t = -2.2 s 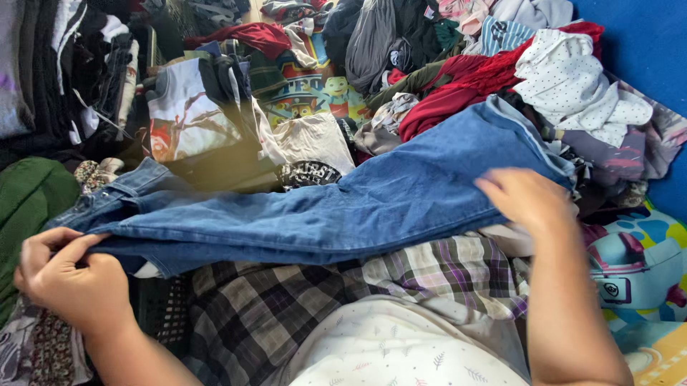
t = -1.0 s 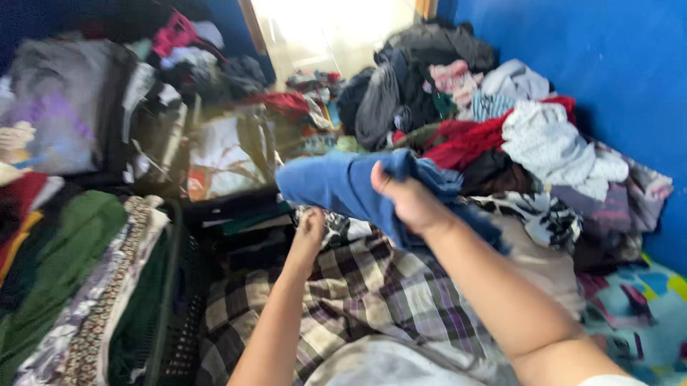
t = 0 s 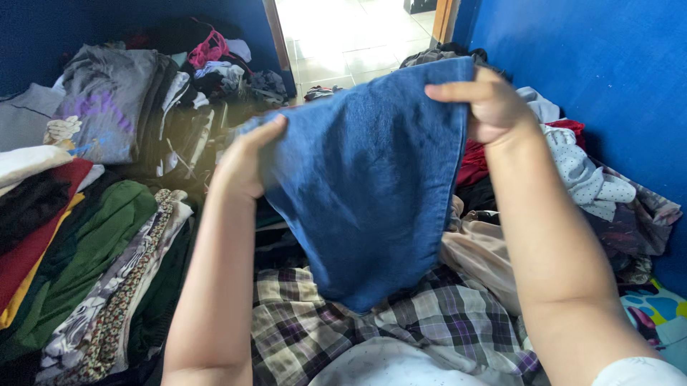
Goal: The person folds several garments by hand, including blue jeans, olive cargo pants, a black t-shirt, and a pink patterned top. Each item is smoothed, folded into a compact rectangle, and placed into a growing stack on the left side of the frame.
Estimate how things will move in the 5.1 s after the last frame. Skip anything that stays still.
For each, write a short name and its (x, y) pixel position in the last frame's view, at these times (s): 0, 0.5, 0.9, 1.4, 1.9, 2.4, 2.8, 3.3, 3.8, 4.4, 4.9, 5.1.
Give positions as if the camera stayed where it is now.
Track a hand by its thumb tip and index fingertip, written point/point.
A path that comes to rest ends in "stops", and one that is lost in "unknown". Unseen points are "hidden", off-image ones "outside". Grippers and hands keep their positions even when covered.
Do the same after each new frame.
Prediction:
blue jeans: (365, 182) (350, 174) (364, 98) (440, 239) (444, 247) (440, 243) (436, 255) (432, 235) (411, 177) (460, 279) (442, 267) (442, 264)
left hand: (266, 104)/(288, 115) (239, 49)/(261, 68) (272, 56)/(296, 78) (418, 326)/(448, 313) (447, 320)/(443, 331) (431, 222)/(411, 195) (417, 263)/(412, 238) (442, 313)/(468, 278) (375, 175)/(397, 168) (494, 321)/(518, 298) (392, 264)/(401, 269) (401, 271)/(400, 282)
right hand: (436, 79)/(428, 85) (445, 68)/(440, 57) (472, 30)/(469, 16) (554, 235)/(544, 231) (542, 245)/(546, 244) (416, 210)/(410, 192) (437, 219)/(433, 208) (498, 250)/(491, 232) (495, 173)/(474, 160) (560, 306)/(535, 290) (451, 208)/(460, 205) (458, 199)/(468, 199)

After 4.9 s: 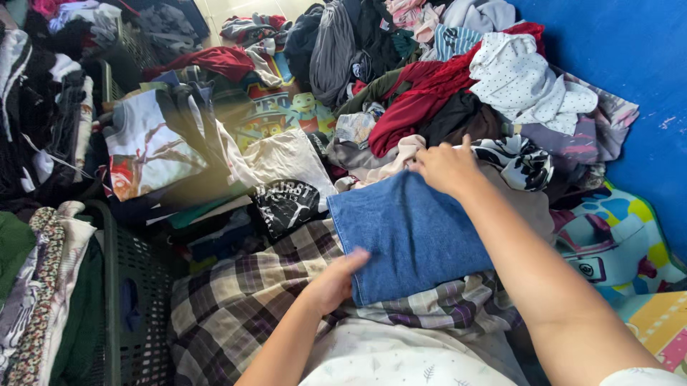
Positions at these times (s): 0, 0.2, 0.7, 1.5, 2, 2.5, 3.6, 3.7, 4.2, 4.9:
blue jeans: (410, 236) (410, 231) (413, 229) (405, 215) (359, 113) (283, 168) (283, 136) (277, 130) (280, 133) (282, 143)
left hand: (356, 248)/(367, 245) (367, 251)/(369, 257) (419, 220)/(406, 183) (365, 205)/(377, 211) (362, 155)/(373, 139) (285, 228)/(275, 231) (277, 159)/(257, 167) (289, 155)/(257, 150) (277, 128)/(258, 120) (279, 140)/(262, 128)
right hand: (411, 168)/(421, 161) (418, 155)/(429, 152) (404, 177)/(404, 161) (483, 180)/(460, 232) (449, 173)/(411, 200) (307, 162)/(315, 147) (284, 159)/(288, 133) (281, 160)/(281, 132) (276, 159)/(278, 132) (372, 119)/(379, 109)

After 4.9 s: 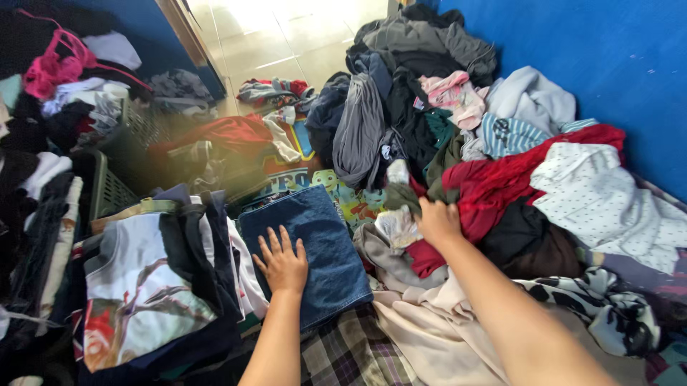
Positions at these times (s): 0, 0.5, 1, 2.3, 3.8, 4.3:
blue jeans: (306, 255) (293, 291) stops
olive cargo pants: (421, 195) (459, 231) (493, 273) outside outside outside
crimson garment: (472, 204) (509, 247) (448, 330) outside stops
left hand: (301, 243)/(280, 227) (419, 317)/(393, 262) (451, 330)/(450, 300) (345, 377)/(362, 370) outside outside
right hand: (415, 218)/(422, 205) (450, 272)/(444, 262) (510, 313)/(484, 285) outside outside outside

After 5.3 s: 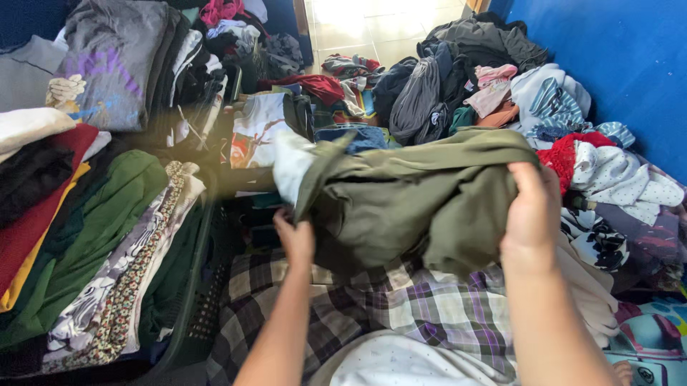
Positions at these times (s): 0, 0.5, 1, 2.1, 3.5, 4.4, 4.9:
olive cargo pants: (408, 206) (413, 222) (383, 248) (393, 250) (387, 247) (380, 255) (378, 259)
left hand: (310, 215)/(289, 210) (341, 200)/(353, 200) (354, 258)/(337, 251) (365, 249)/(372, 238) (373, 262)/(372, 246) (350, 233)/(353, 230) (354, 233)/(370, 229)
right hand: (515, 157)/(496, 146) (366, 254)/(360, 251) (371, 271)/(360, 244) (364, 258)/(356, 250) (382, 221)/(370, 219) (384, 241)/(385, 248) (398, 242)/(385, 224)

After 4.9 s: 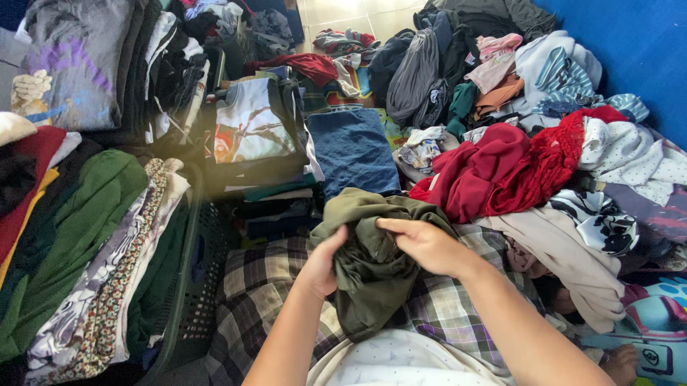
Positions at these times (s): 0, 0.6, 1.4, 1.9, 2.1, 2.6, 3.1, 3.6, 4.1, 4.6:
olive cargo pants: (376, 255) (366, 259) (365, 260) (361, 256) (362, 257) (360, 253) (360, 251) (372, 252) stops
left hand: (349, 229)/(367, 223) (342, 243)/(348, 236) (355, 249)/(351, 237) (321, 228)/(334, 220) (328, 230)/(347, 232) (321, 228)/(339, 224) (336, 234)/(333, 216) (356, 251)/(355, 236) (351, 252)/(359, 244) (332, 256)/(350, 242)
right hand: (396, 237)/(382, 218) (367, 251)/(362, 217) (385, 235)/(389, 211) (391, 260)/(379, 239) (406, 250)/(394, 237) (376, 252)/(377, 226) (374, 252)/(370, 240) (373, 244)/(350, 230) (366, 246)/(361, 241) (340, 246)/(337, 244)

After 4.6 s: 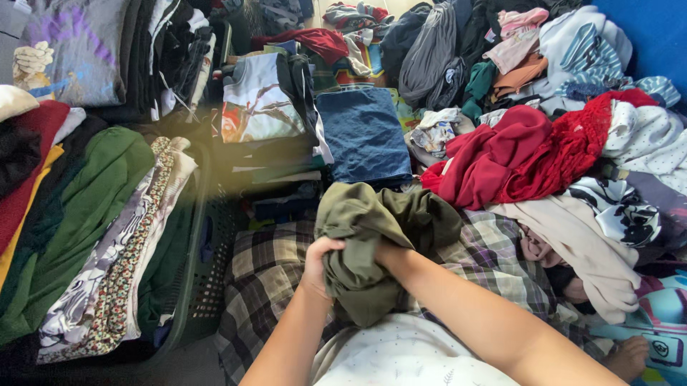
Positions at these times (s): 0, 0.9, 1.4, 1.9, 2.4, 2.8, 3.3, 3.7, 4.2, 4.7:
olive cargo pants: (374, 241) (355, 226) (375, 219) (357, 218) (362, 223) (356, 220) (367, 226) (382, 228) (379, 232) (369, 227)
left hand: (337, 244)/(356, 230) (300, 200)/(314, 198) (364, 222)/(336, 217) (325, 179)/(326, 187) (329, 186)/(344, 182) (385, 219)/(389, 229) (348, 201)/(352, 213) (378, 206)/(357, 198) (367, 213)/(372, 199) (342, 180)/(355, 179)
right hand: (346, 233)/(343, 231) (412, 160)/(408, 160) (403, 164)/(398, 178) (388, 205)/(393, 203) (403, 201)/(402, 190) (386, 247)/(378, 244) (401, 219)/(398, 211) (409, 191)/(412, 189) (409, 195)/(405, 187) (401, 227)/(412, 203)

